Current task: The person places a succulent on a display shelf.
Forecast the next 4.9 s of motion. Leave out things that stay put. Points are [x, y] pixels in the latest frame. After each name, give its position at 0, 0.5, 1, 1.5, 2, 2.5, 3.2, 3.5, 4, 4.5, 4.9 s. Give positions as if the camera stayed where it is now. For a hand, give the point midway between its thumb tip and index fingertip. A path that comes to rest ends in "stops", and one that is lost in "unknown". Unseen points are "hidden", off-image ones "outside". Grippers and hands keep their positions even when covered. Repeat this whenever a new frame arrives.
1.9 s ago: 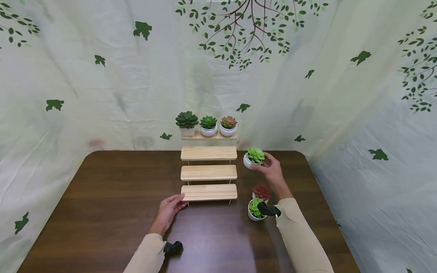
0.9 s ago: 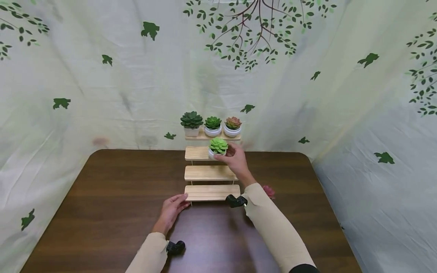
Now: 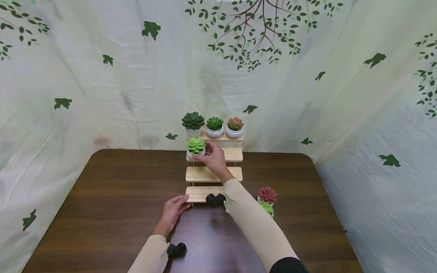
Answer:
red succulent in white pot: [267, 197] [267, 197] [267, 197] [267, 197] [267, 197] [267, 197] [268, 197] [268, 197] [269, 193] [272, 185] [269, 178]
right hand: [191, 149] [189, 149] [210, 157] [243, 166] [266, 180] [268, 194] [263, 197] [263, 196] [262, 193] [265, 185] [262, 178]

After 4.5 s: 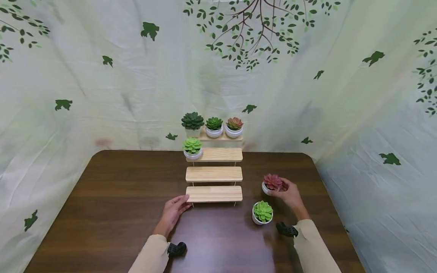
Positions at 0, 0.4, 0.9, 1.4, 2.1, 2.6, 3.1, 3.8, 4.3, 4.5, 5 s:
red succulent in white pot: [272, 184] [269, 177] [256, 162] [238, 151] [219, 149] [214, 149] stops
right hand: [265, 184] [262, 177] [249, 163] [230, 151] [212, 148] [206, 148] [209, 150] [238, 173] [252, 194] [254, 200] [255, 211]

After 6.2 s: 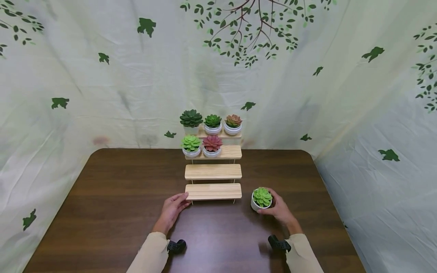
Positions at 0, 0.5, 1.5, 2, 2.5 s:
light green succulent in smooth white pot: [262, 199] [258, 180] [243, 152] [237, 145] [233, 145]
right hand: [252, 199] [249, 181] [235, 150] [230, 144] [229, 145]

